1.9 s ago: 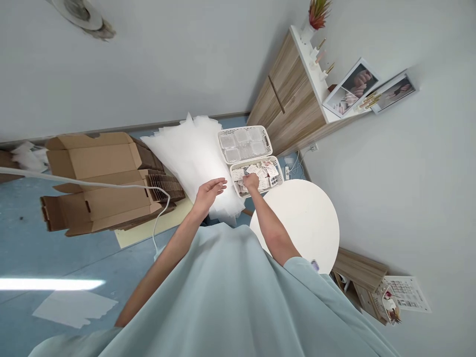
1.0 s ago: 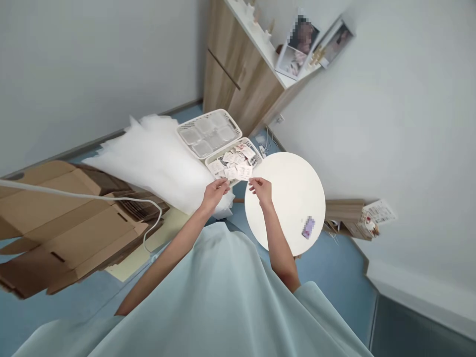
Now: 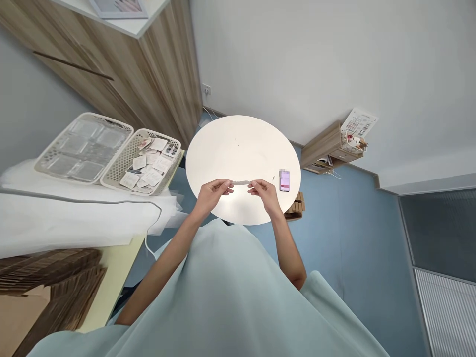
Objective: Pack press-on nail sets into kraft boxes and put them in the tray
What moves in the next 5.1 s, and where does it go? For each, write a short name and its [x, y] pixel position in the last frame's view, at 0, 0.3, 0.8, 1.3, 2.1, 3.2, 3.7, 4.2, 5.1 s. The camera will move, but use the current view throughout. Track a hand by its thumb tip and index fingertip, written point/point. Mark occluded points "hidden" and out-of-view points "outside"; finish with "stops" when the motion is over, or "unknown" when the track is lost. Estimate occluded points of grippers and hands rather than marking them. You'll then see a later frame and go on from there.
card of pink press-on nails: [240, 182] [244, 187] [242, 191] [242, 184] [248, 181] [236, 191] [237, 195] [246, 189] [226, 186]
left hand: [233, 181]/[233, 184] [238, 190]/[232, 190] [235, 193]/[243, 190] [243, 190]/[235, 180] [236, 185]/[230, 181] [222, 190]/[240, 193] [225, 193]/[242, 198] [230, 189]/[232, 191] [224, 186]/[218, 185]
right hand: [252, 180]/[250, 184] [251, 180]/[251, 179] [249, 179]/[248, 179] [246, 178]/[246, 181] [255, 173]/[256, 179] [247, 182]/[245, 187] [242, 187]/[241, 190] [239, 189]/[242, 190] [222, 188]/[225, 176]

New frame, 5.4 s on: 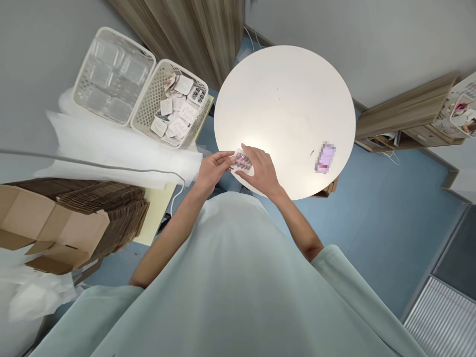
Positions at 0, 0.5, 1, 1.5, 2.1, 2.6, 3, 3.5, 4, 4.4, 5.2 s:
card of pink press-on nails: [242, 162] [237, 158] [210, 149] [210, 149] [210, 149] [210, 149] [210, 149] [210, 149] hidden hidden hidden
clear hinged plastic case: [118, 108] [118, 108] [118, 108] [118, 108] [114, 100] [112, 101] [98, 92] [188, 143] [265, 166] [276, 166] [257, 171]
left hand: [238, 157]/[235, 155] [209, 155]/[211, 154] [164, 155]/[173, 154] [128, 137]/[127, 129] [136, 100]/[130, 93] [137, 100]/[134, 99] [123, 93]/[115, 96] [190, 142]/[187, 136] [273, 170]/[267, 162] [278, 180]/[275, 150] [261, 181]/[258, 156]
right hand: [233, 170]/[236, 146] [237, 164]/[236, 145] [222, 149]/[220, 151] [172, 136]/[169, 139] [163, 141]/[163, 145] [174, 150]/[174, 153] [176, 154]/[175, 158] [211, 150]/[210, 146] [269, 171]/[273, 159] [282, 168]/[280, 165] [255, 187]/[257, 164]

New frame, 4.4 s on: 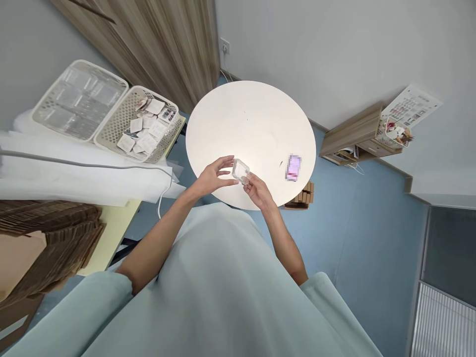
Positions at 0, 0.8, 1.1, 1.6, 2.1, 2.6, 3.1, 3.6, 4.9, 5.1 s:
card of pink press-on nails: hidden hidden hidden hidden hidden hidden [214, 172] [219, 174] [224, 167] [218, 172]
clear hinged plastic case: [240, 172] [221, 176] [212, 178] [208, 175] [203, 169] [206, 170] [182, 173] [170, 180] [212, 166] [210, 166]
left hand: [239, 182]/[237, 157] [222, 184]/[222, 164] [212, 186]/[218, 168] [201, 179]/[213, 163] [199, 165]/[207, 150] [194, 176]/[198, 155] [174, 178]/[172, 163] [159, 186]/[157, 173] [202, 171]/[207, 155] [200, 171]/[205, 155]
right hand: [246, 173]/[246, 172] [216, 190]/[221, 171] [208, 190]/[214, 171] [204, 186]/[212, 169] [209, 174]/[215, 167] [216, 156]/[217, 166] [215, 169]/[219, 167] [215, 177]/[220, 170] [218, 163]/[229, 164] [211, 166]/[221, 166]

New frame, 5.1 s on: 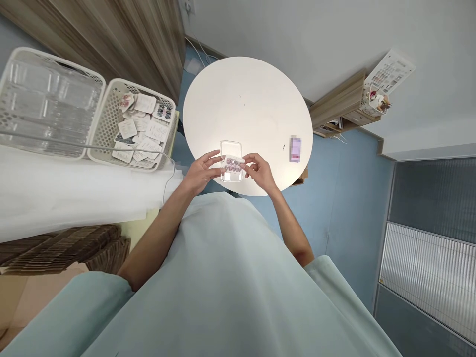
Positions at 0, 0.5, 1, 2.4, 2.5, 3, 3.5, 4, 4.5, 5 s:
card of pink press-on nails: [234, 166] [229, 171] [232, 176] [241, 176] [242, 176] [242, 172] [236, 168] [217, 165] [216, 169] [217, 169]
clear hinged plastic case: [231, 163] [227, 162] [232, 165] [241, 173] [242, 174] [242, 171] [236, 168] [217, 165] [216, 169] [217, 169]
left hand: [227, 170]/[222, 151] [224, 168]/[217, 149] [226, 173]/[221, 154] [235, 169]/[232, 159] [232, 163]/[233, 158] [239, 170]/[234, 154] [231, 173]/[224, 166] [213, 169]/[205, 165] [213, 173]/[207, 170] [214, 177]/[210, 172]
right hand: [240, 163]/[243, 161] [235, 166]/[235, 162] [245, 150]/[245, 153] [254, 166]/[249, 164] [254, 173]/[249, 170] [251, 177]/[251, 175] [242, 173]/[241, 177] [220, 167]/[223, 173] [221, 173]/[222, 175] [225, 175]/[227, 175]

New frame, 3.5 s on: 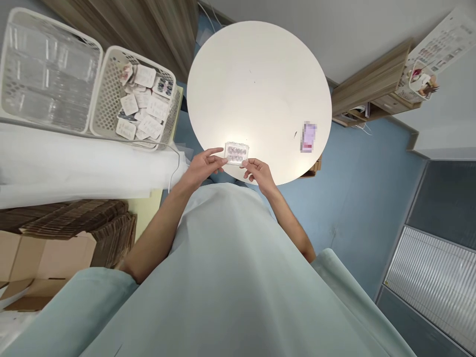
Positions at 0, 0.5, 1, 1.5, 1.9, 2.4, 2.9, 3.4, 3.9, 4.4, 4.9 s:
card of pink press-on nails: [237, 154] [219, 149] [219, 154] stops
clear hinged plastic case: [237, 154] [219, 149] [219, 154] stops
white foam wrap sheet: hidden hidden hidden hidden hidden [110, 170] [122, 167] [89, 175] [96, 141] [221, 146] [252, 143]
left hand: [230, 159]/[225, 151] [214, 154]/[208, 148] [216, 157]/[211, 154] [217, 161]/[213, 156] [189, 169]/[188, 164] [133, 169]/[111, 166] [119, 166]/[118, 164] [96, 171]/[99, 168] [164, 154]/[165, 153] [232, 133]/[223, 135] [256, 142]/[251, 137]
right hand: [242, 160]/[242, 164] [221, 152]/[225, 158] [224, 158]/[225, 160] [229, 160]/[230, 160] [216, 161]/[220, 160] [150, 170]/[155, 166] [135, 174]/[143, 171] [90, 160]/[104, 156] [128, 148]/[140, 130] [236, 142]/[238, 141] [261, 150]/[263, 147]

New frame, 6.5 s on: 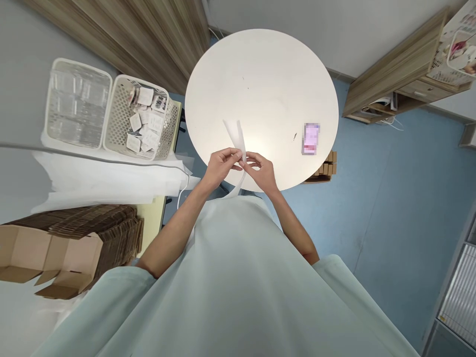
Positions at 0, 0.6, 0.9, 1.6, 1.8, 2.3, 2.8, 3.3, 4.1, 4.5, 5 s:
card of pink press-on nails: [219, 162] [219, 162] [219, 162] [219, 162] [219, 162] [219, 162] [219, 162] [219, 162] [250, 167] [249, 167] [244, 166]
clear hinged plastic case: [217, 162] [217, 162] [217, 162] [217, 162] [217, 162] [217, 162] [217, 162] [219, 162] [250, 166] [249, 167] [243, 166]
white foam wrap sheet: [238, 155] [231, 150] [234, 148] [219, 148] [226, 141] [245, 147] [249, 143] [255, 144] [258, 146] [256, 150] [254, 146]
left hand: [244, 152]/[243, 157] [235, 151]/[234, 155] [225, 146]/[224, 151] [205, 138]/[206, 136] [209, 136]/[217, 137] [233, 147]/[228, 149] [226, 150]/[226, 146] [216, 171]/[220, 155] [245, 174]/[250, 162] [243, 174]/[250, 160] [241, 168]/[242, 160]
right hand: [239, 160]/[241, 155] [229, 157]/[236, 156] [243, 146]/[243, 149] [218, 153]/[221, 157] [232, 146]/[236, 151] [262, 141]/[264, 146] [271, 139]/[272, 144] [271, 148]/[276, 145] [272, 168]/[277, 163] [270, 174]/[270, 176] [246, 169]/[247, 174]

